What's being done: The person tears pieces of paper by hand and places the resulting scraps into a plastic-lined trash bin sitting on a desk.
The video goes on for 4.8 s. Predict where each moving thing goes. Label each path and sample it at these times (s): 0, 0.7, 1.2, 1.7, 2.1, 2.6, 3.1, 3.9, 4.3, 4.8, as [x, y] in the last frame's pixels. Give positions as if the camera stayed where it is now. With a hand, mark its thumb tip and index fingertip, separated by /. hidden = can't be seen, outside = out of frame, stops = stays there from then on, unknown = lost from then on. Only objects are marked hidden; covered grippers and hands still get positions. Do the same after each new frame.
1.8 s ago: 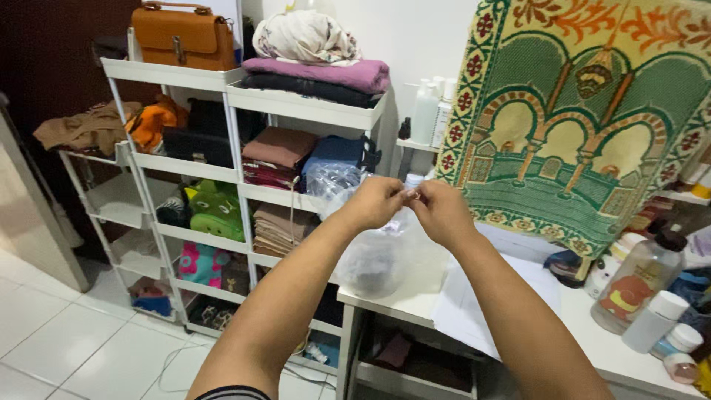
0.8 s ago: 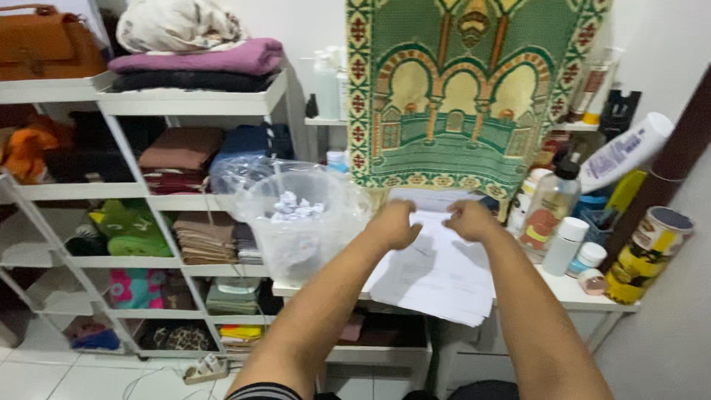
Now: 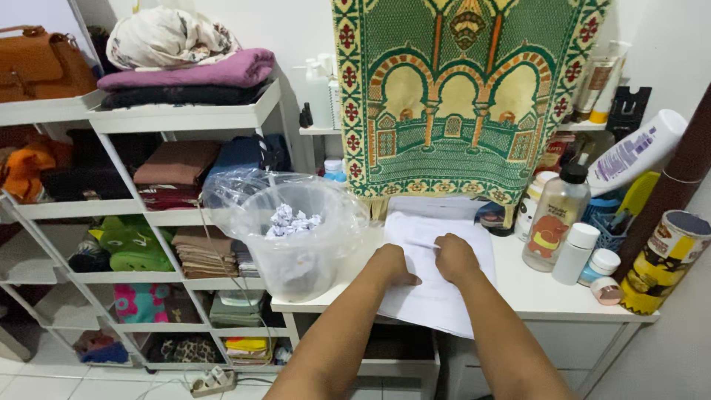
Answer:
white paper scrap: [424, 238] [476, 205] [453, 191] [445, 208] [435, 204] [413, 223] [384, 194] [315, 190] hidden hidden
left hand: [417, 286]/[395, 267] [421, 255]/[399, 241] [456, 201]/[452, 189] [445, 196]/[445, 226] [423, 189]/[435, 208] [408, 203]/[412, 226] [377, 202]/[373, 211] [310, 175]/[321, 202] [287, 169]/[304, 192] [298, 190]/[284, 192]
right hand: [438, 250]/[439, 248] [485, 201]/[477, 206] [472, 192]/[444, 187] [436, 233]/[455, 198] [425, 205]/[431, 209] [406, 238]/[419, 212] [395, 191]/[390, 207] [305, 199]/[308, 192] [281, 187]/[293, 188] [326, 196]/[332, 186]

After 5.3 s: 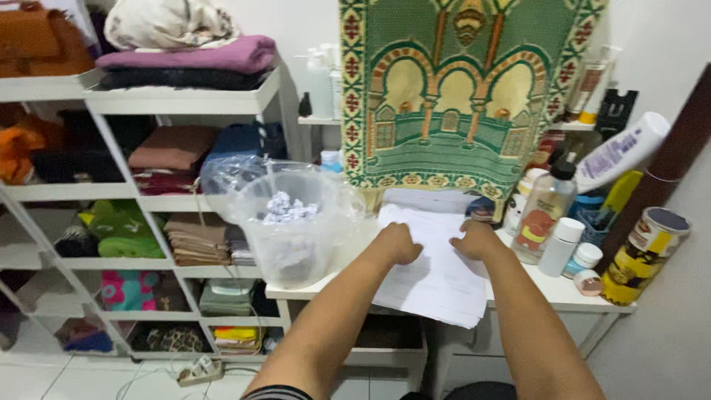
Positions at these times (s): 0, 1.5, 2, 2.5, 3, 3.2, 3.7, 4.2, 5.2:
white paper sheet: [433, 270] [438, 248] [435, 240] [458, 238] [460, 210] [444, 222] [448, 234] [433, 218] [402, 193]
left hand: [421, 249]/[403, 237] [430, 226]/[425, 228] [416, 216]/[410, 219] [436, 216]/[427, 200] [431, 197]/[431, 192] [441, 192]/[441, 187] [446, 196]/[444, 195] [414, 184]/[403, 186] [385, 167]/[383, 163]
right hand: [450, 242]/[464, 229] [429, 213]/[440, 215] [456, 205]/[455, 213] [480, 196]/[480, 202] [471, 180]/[492, 156] [464, 188]/[465, 158] [461, 184]/[465, 192] [493, 165]/[492, 164] [530, 199]/[539, 191]

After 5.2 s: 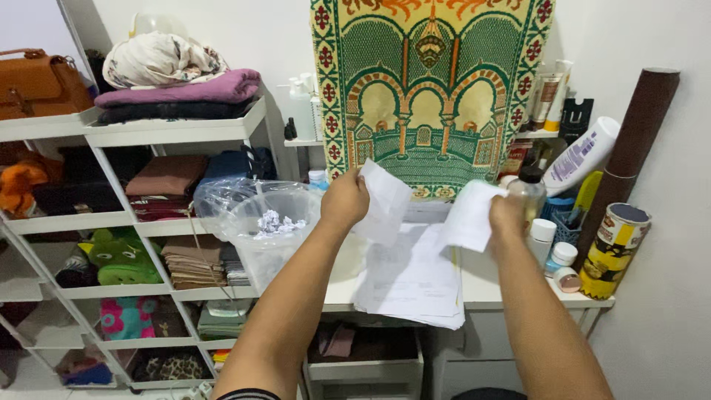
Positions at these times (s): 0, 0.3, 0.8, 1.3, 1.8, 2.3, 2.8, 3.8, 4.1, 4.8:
white paper sheet: [383, 203] [386, 190] [395, 199] [408, 216] [430, 232] [421, 217] [386, 214] [394, 240] [400, 239] [386, 247]
torn half sheet of white paper: [471, 217] [438, 241] [410, 269] stops
torn quarter sheet of white paper: hidden hidden hidden hidden hidden hidden [466, 225] [430, 245] [431, 243] [424, 247]
left hand: [361, 177]/[359, 175] [353, 169]/[356, 169] [361, 177]/[363, 186] [374, 178]/[365, 148] [416, 201]/[410, 197] [400, 189]/[397, 190] [367, 186]/[365, 184] [381, 244]/[373, 232] [394, 239]/[388, 227] [374, 195]/[364, 164]
right hand: [496, 201]/[504, 194] [461, 221]/[452, 216] [454, 183]/[472, 163] [431, 178]/[433, 179] [427, 197]/[431, 191] [452, 184]/[450, 185] [493, 193]/[494, 196] [443, 238]/[442, 236] [431, 254]/[438, 240] [440, 198]/[444, 151]

